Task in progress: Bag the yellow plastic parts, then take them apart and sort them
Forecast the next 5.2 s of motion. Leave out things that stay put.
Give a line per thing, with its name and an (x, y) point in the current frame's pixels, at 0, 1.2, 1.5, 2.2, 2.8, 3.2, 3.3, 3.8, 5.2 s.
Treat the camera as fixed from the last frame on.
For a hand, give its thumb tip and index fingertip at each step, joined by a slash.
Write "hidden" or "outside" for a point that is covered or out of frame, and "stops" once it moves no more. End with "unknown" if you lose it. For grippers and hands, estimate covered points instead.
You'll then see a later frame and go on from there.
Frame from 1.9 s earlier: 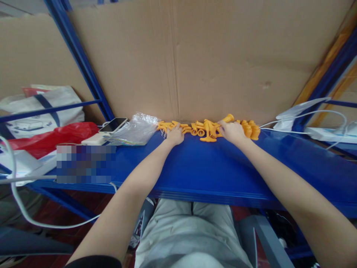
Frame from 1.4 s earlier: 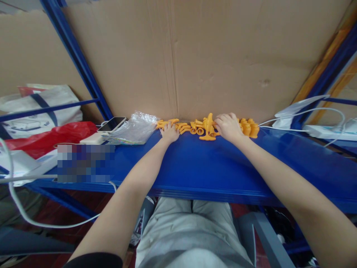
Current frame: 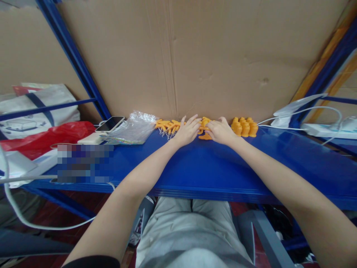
yellow T-handle corkscrew: (201, 127) (199, 128) (198, 132) (197, 132) (195, 133) (197, 131) (197, 131) (189, 131) (180, 123)
yellow plastic corkscrew sheath: (205, 122) (205, 121) (205, 121) (205, 120) (205, 121) (206, 122) (206, 122) (223, 118) (226, 123)
left hand: (197, 130)/(202, 126) (201, 128)/(198, 134) (204, 127)/(200, 135) (203, 127)/(201, 134) (206, 125)/(198, 133) (203, 131)/(194, 136) (202, 131)/(193, 136) (198, 126)/(191, 134) (181, 124)/(184, 122)
right hand: (206, 130)/(205, 128) (205, 126)/(202, 128) (206, 126)/(202, 128) (206, 126)/(203, 128) (208, 125)/(201, 127) (207, 130)/(204, 129) (207, 130)/(204, 129) (222, 119)/(220, 116) (228, 120)/(228, 120)

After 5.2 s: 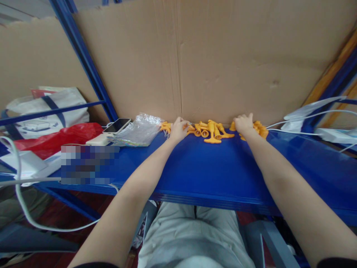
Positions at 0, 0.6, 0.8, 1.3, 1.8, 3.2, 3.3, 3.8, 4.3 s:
yellow T-handle corkscrew: (213, 140) (213, 140) (213, 140) (213, 140) (210, 141) (202, 139) (201, 139) (200, 128) (204, 131)
yellow plastic corkscrew sheath: (211, 127) (211, 127) (211, 127) (211, 127) (211, 127) (201, 122) (202, 122) (209, 129) (211, 131)
left hand: (186, 126)/(190, 125) (182, 129)/(187, 126) (181, 131)/(186, 126) (185, 134)/(186, 126) (184, 131)/(183, 126) (203, 128)/(206, 133) (203, 128)/(206, 133) (197, 130)/(199, 131) (203, 132)/(203, 133)
right hand: (235, 123)/(235, 123) (239, 121)/(237, 121) (238, 120)/(235, 120) (224, 130)/(222, 130) (213, 139)/(208, 139) (208, 143)/(198, 134) (207, 143)/(196, 134) (212, 131)/(209, 122) (211, 133)/(208, 127)

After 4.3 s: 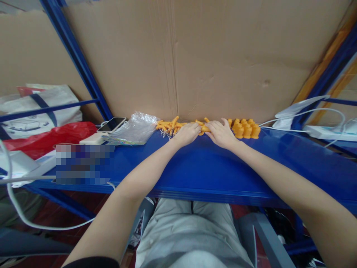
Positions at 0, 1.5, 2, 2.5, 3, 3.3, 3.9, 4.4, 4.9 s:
yellow T-handle corkscrew: (199, 129) (201, 130) (201, 130) (190, 129) (190, 128) (190, 129) (191, 128) (191, 127) (183, 123)
yellow plastic corkscrew sheath: (206, 129) (206, 130) (207, 130) (223, 123) (235, 122) (234, 125) (229, 123) (228, 123) (231, 121)
left hand: (198, 130)/(199, 131) (200, 134)/(201, 132) (201, 133)/(201, 133) (192, 130)/(191, 131) (192, 129)/(190, 131) (192, 130)/(191, 131) (192, 130)/(191, 132) (192, 129)/(191, 130) (184, 124)/(187, 126)
right hand: (206, 131)/(203, 125) (206, 132)/(204, 130) (207, 130)/(204, 130) (221, 125)/(220, 123) (233, 123)/(233, 118) (232, 126)/(232, 124) (229, 122)/(228, 121) (229, 123)/(224, 123) (235, 124)/(228, 122)

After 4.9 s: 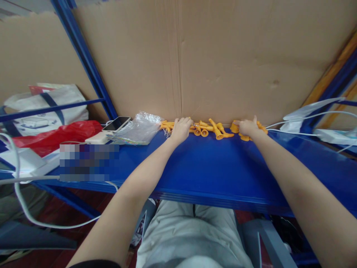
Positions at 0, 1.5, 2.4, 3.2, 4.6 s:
yellow T-handle corkscrew: (187, 124) (177, 121) (179, 122) (179, 122) hidden
yellow T-handle corkscrew: (212, 123) (215, 129) (207, 129) (203, 133) (192, 130)
yellow plastic corkscrew sheath: (218, 133) (216, 135) (213, 133) (212, 132) (237, 124)
left hand: (188, 125)/(191, 126) (181, 130)/(182, 123) (201, 131)/(207, 127) (204, 134)/(203, 137) (195, 130)/(193, 132)
right hand: (241, 126)/(233, 124) (215, 138)/(212, 131) (213, 136)/(207, 131) (215, 132)/(209, 130) (239, 123)/(235, 120)

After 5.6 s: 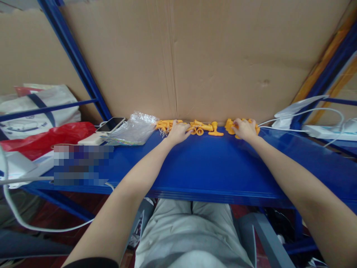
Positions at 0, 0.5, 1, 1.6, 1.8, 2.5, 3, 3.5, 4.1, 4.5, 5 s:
yellow T-handle corkscrew: (187, 130) (186, 124) (185, 115) (177, 118) (174, 118) (169, 120) (165, 121) (168, 121) (168, 121) hidden hidden
yellow T-handle corkscrew: (216, 133) (216, 133) (216, 133) (216, 133) (213, 133) (213, 134) (212, 135) (209, 129) (201, 129) (198, 127) (192, 122)
yellow plastic corkscrew sheath: (215, 126) (215, 126) (215, 126) (215, 126) (214, 126) (216, 127) (220, 129) (215, 129) (208, 130) (206, 131) (205, 130)
left hand: (190, 129)/(189, 131) (190, 127)/(190, 128) (182, 122)/(185, 118) (177, 128)/(178, 124) (177, 129)/(176, 124) (174, 129)/(172, 124) (177, 125)/(178, 119) (193, 130)/(198, 125) (200, 134)/(203, 127) (195, 131)/(201, 124) (192, 130)/(194, 125)
right hand: (233, 126)/(232, 124) (232, 127)/(232, 126) (232, 129)/(231, 124) (217, 132)/(215, 128) (214, 134)/(212, 131) (213, 135)/(211, 133) (213, 137)/(210, 133) (214, 130)/(209, 125) (203, 125)/(204, 127) (207, 129)/(204, 123) (207, 133)/(204, 126)

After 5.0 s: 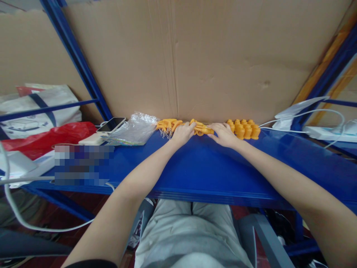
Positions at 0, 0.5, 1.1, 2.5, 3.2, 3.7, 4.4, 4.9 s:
yellow T-handle corkscrew: (193, 123) (194, 123) (196, 130) (192, 125) (180, 113) (164, 116) (164, 120) (166, 120)
yellow plastic corkscrew sheath: (205, 130) (208, 123) (210, 126) (235, 118) (235, 124) (233, 127) hidden hidden
left hand: (193, 130)/(194, 126) (196, 127)/(195, 122) (199, 132)/(197, 127) (195, 123)/(195, 127) (186, 119)/(186, 111) (171, 125)/(172, 119) (168, 125)/(168, 121) (169, 125)/(169, 122)
right hand: (207, 133)/(204, 127) (213, 124)/(208, 121) (215, 125)/(211, 124) (232, 118)/(234, 117) (230, 131)/(234, 130) (228, 132)/(230, 125) (221, 136)/(218, 132) (215, 134)/(210, 128)

